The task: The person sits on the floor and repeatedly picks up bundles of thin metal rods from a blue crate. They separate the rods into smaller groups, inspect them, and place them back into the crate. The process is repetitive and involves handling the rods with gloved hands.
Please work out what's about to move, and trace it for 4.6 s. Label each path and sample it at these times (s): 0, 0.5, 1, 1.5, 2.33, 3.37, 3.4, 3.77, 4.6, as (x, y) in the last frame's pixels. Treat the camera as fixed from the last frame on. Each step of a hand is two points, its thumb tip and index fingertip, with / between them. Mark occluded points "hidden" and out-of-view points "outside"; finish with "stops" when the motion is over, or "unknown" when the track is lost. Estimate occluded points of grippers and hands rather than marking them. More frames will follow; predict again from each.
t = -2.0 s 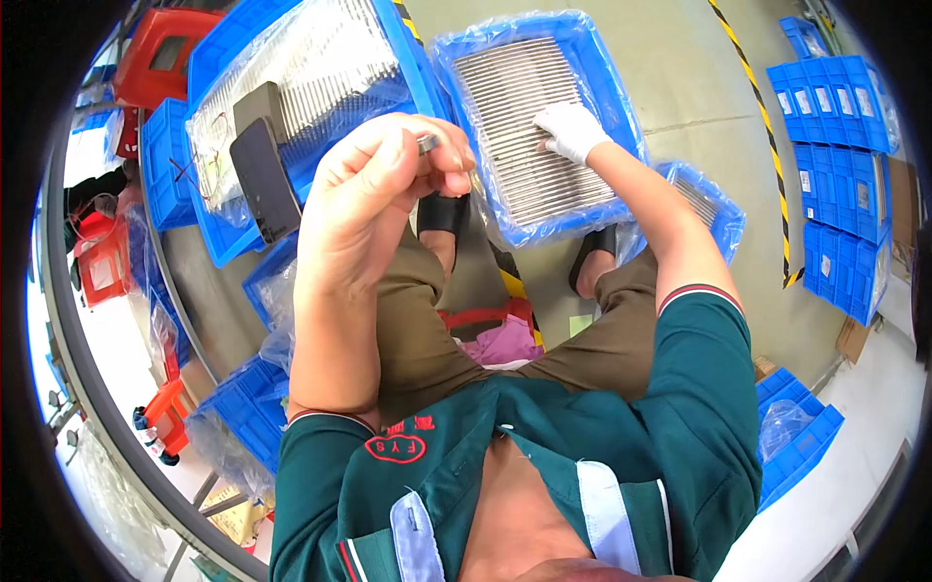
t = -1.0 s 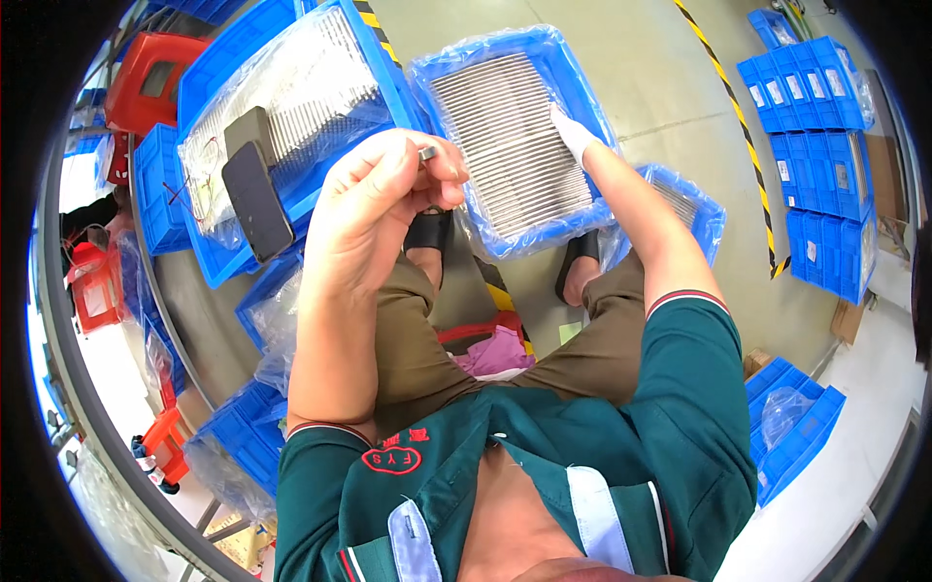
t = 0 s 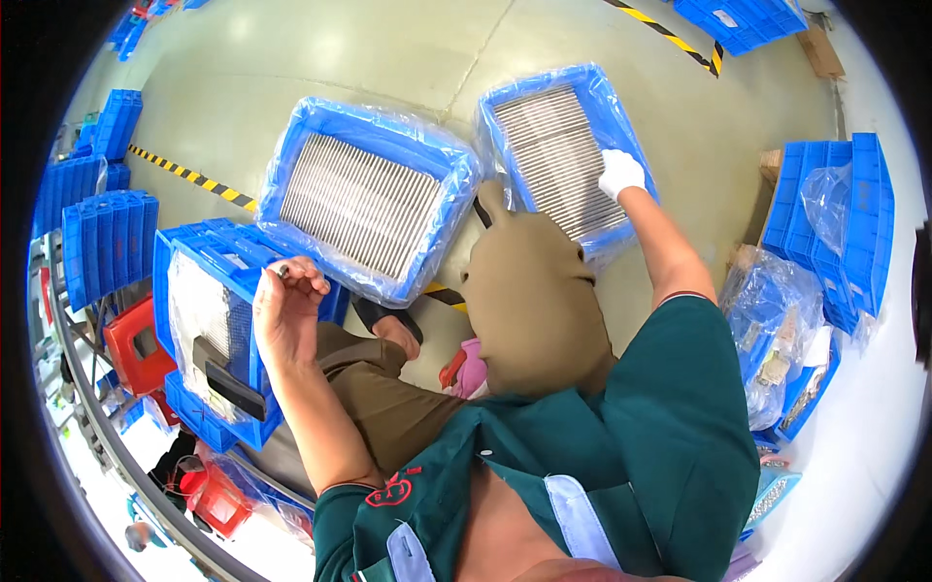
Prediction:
small metal ring gauge: (284, 271) (296, 260) (290, 270) (286, 283) (221, 301) (201, 303) (202, 303) (227, 285) hidden
bundle of thin metal rods: hidden (538, 110) (545, 157) (578, 170) hidden (273, 232) (273, 232) (261, 235) (257, 205)
left hand: (265, 274)/(296, 274) (278, 263)/(305, 264) (272, 274)/(301, 274) (270, 289)/(297, 282) (213, 308)/(238, 301) (191, 309)/(212, 298) (193, 309)/(213, 297) (217, 289)/(238, 278) (276, 255)/(298, 242)
right hand: (607, 168)/(606, 161) (566, 126)/(561, 116) (574, 172)/(574, 172) (602, 162)/(603, 162) (596, 212)/(604, 210) (304, 253)/(323, 249) (305, 259)/(324, 252) (300, 251)/(313, 236) (287, 237)/(301, 221)

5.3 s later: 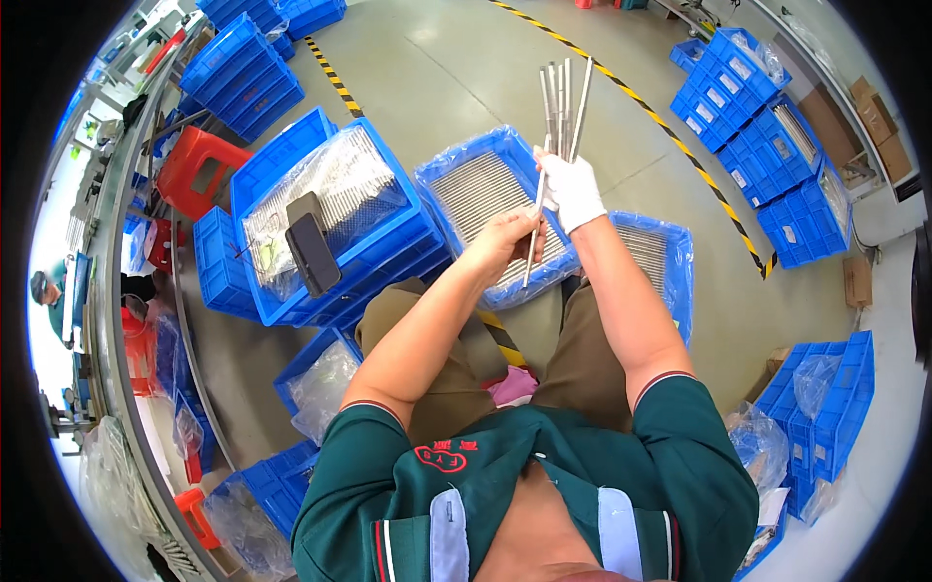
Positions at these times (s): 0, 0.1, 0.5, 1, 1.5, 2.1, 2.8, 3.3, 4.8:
bundle of thin metal rods: (561, 134) (569, 133) (610, 131) (508, 150) (489, 179) (504, 163) (547, 141) (617, 126) (503, 171)
left hand: (535, 211)/(544, 227) (538, 210)/(546, 229) (499, 197)/(509, 217) (498, 195)/(500, 213) (420, 152)/(443, 156) (484, 172)/(496, 183) (511, 194)/(516, 211) (523, 219)/(522, 242) (452, 161)/(472, 170)
right hand: (535, 154)/(539, 162) (543, 150)/(549, 157) (584, 137)/(583, 149) (509, 178)/(519, 186) (506, 207)/(514, 210) (513, 194)/(523, 197) (529, 165)/(530, 174) (594, 126)/(597, 143) (512, 203)/(515, 209)

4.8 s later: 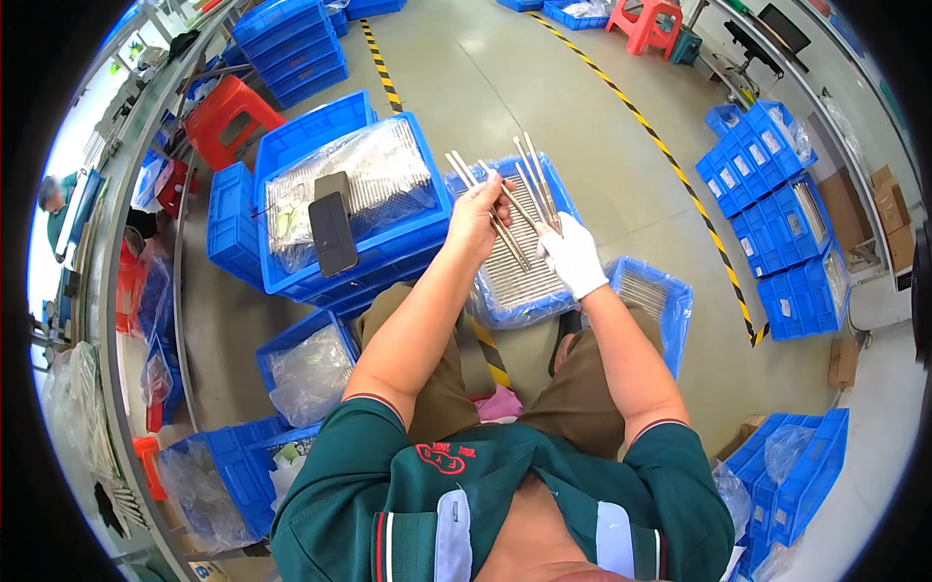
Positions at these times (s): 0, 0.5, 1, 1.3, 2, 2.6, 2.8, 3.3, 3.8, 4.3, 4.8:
bundle of thin metal rods: (539, 196) (551, 188) (573, 183) (560, 184) (527, 251) (497, 227) (486, 212) (492, 219) (504, 236) stops
left hand: (493, 175)/(509, 189) (536, 210)/(541, 227) (561, 238)/(559, 250) (563, 249)/(557, 263) (533, 213)/(539, 237) (494, 184)/(506, 199) (478, 172)/(494, 182) (494, 176)/(509, 187) (513, 195)/(522, 208) (523, 197)/(530, 207) (518, 198)/(522, 211)
right hand: (540, 228)/(541, 235) (544, 218)/(552, 221) (558, 193)/(559, 203) (551, 198)/(552, 207) (565, 189)/(560, 196) (549, 206)/(545, 215) (545, 223)/(543, 227) (539, 224)/(539, 226) (546, 216)/(540, 220) (541, 229)/(547, 230) (537, 231)/(543, 230)

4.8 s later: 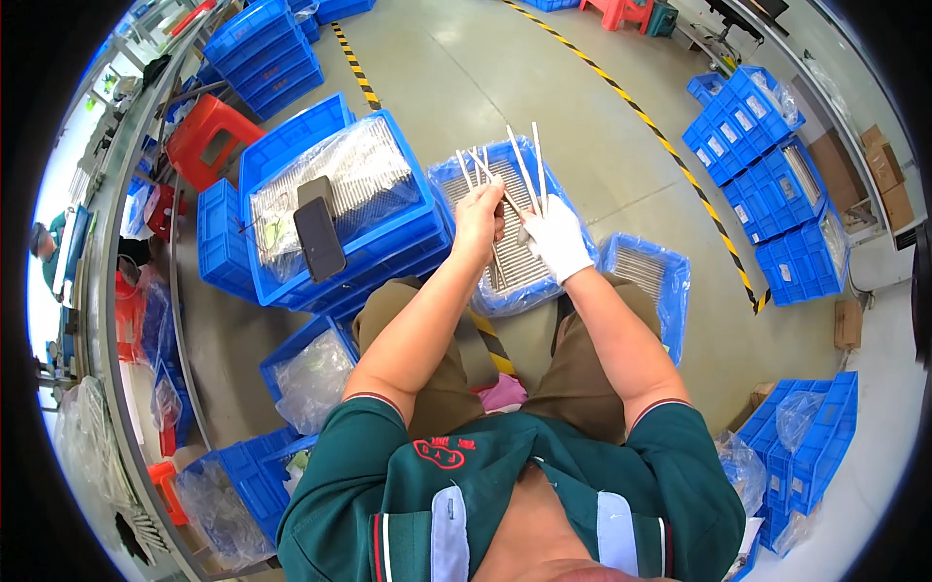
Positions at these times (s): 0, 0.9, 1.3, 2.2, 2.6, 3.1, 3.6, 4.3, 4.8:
bundle of thin metal rods: (488, 218) (501, 222) (523, 254) (490, 221) (464, 203) (493, 215) (502, 223) (535, 255) (514, 230)
left hand: (499, 184)/(506, 197) (517, 193)/(524, 208) (554, 234)/(546, 249) (502, 185)/(511, 202) (450, 158)/(468, 167) (502, 176)/(513, 186) (521, 198)/(524, 210) (560, 232)/(550, 252) (516, 192)/(522, 217)
right hand: (522, 216)/(529, 215) (536, 195)/(537, 201) (547, 169)/(551, 182) (533, 184)/(535, 195) (530, 216)/(526, 220) (530, 208)/(530, 202) (535, 197)/(539, 198) (594, 157)/(586, 170) (529, 189)/(532, 199)

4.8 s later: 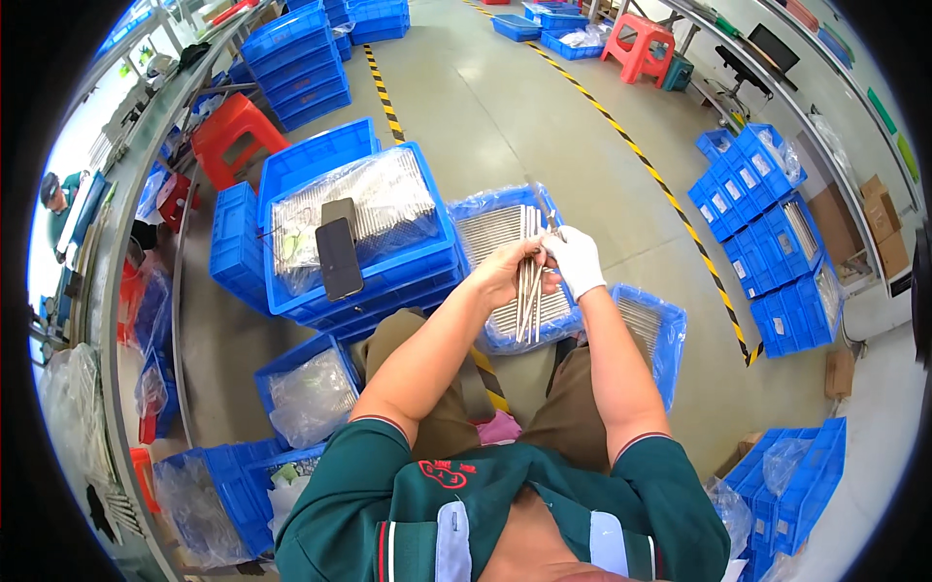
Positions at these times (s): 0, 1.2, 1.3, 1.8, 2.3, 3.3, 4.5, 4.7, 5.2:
bundle of thin metal rods: (529, 274) (492, 246) (506, 253) (519, 264) (526, 285) (510, 261) (536, 262) (512, 267) (501, 267)
left hand: (535, 238)/(539, 261) (483, 199)/(501, 213) (502, 208)/(517, 221) (528, 229)/(536, 240) (554, 262)/(553, 275) (512, 220)/(523, 235) (466, 211)/(481, 226) (458, 219)/(473, 233) (462, 222)/(474, 240)
right hand: (547, 236)/(548, 246) (543, 266)/(531, 246) (540, 258)/(533, 234) (537, 242)/(533, 226) (542, 226)/(546, 239) (540, 237)/(534, 246) (557, 268)/(567, 264) (532, 273)/(539, 263) (516, 270)/(521, 256)

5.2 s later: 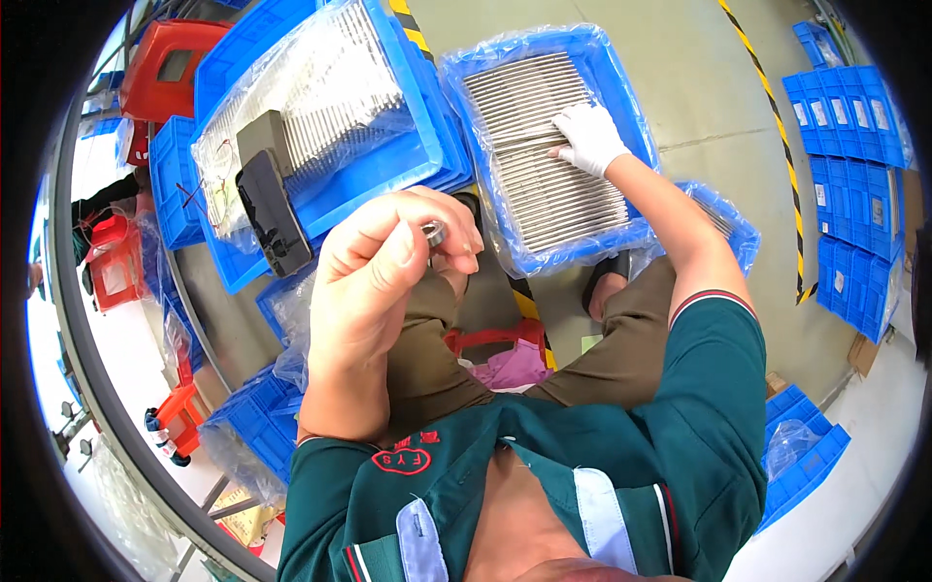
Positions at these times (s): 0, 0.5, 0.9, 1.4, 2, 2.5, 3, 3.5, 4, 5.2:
small metal ring gauge: (434, 231) (437, 236) (446, 242) (507, 222) (591, 230) (590, 213) (591, 215) (585, 224) (578, 243) (528, 140)
bundle of thin metal rods: (533, 141) (529, 123) hidden hidden hidden hidden hidden hidden hidden hidden
bundle of thin metal rods: hidden hidden hidden hidden hidden (698, 214) (692, 221) (674, 243) (688, 286) (789, 234)
left hand: (412, 233)/(456, 246) (409, 235)/(459, 249) (424, 236)/(470, 253) (491, 216)/(521, 232) (587, 213)/(591, 237) (589, 203)/(588, 223) (592, 205)/(587, 227) (582, 213)/(585, 232) (575, 235)/(580, 248) (521, 131)/(539, 166)
right hand: (556, 147)/(564, 127) (539, 122)/(544, 119) (531, 134)/(531, 129) (636, 115)/(629, 119) (712, 301)/(716, 295) (712, 237)/(717, 219) (702, 240)/(702, 233) (680, 266)/(680, 262) (704, 292)/(702, 290) (768, 260)/(755, 269)

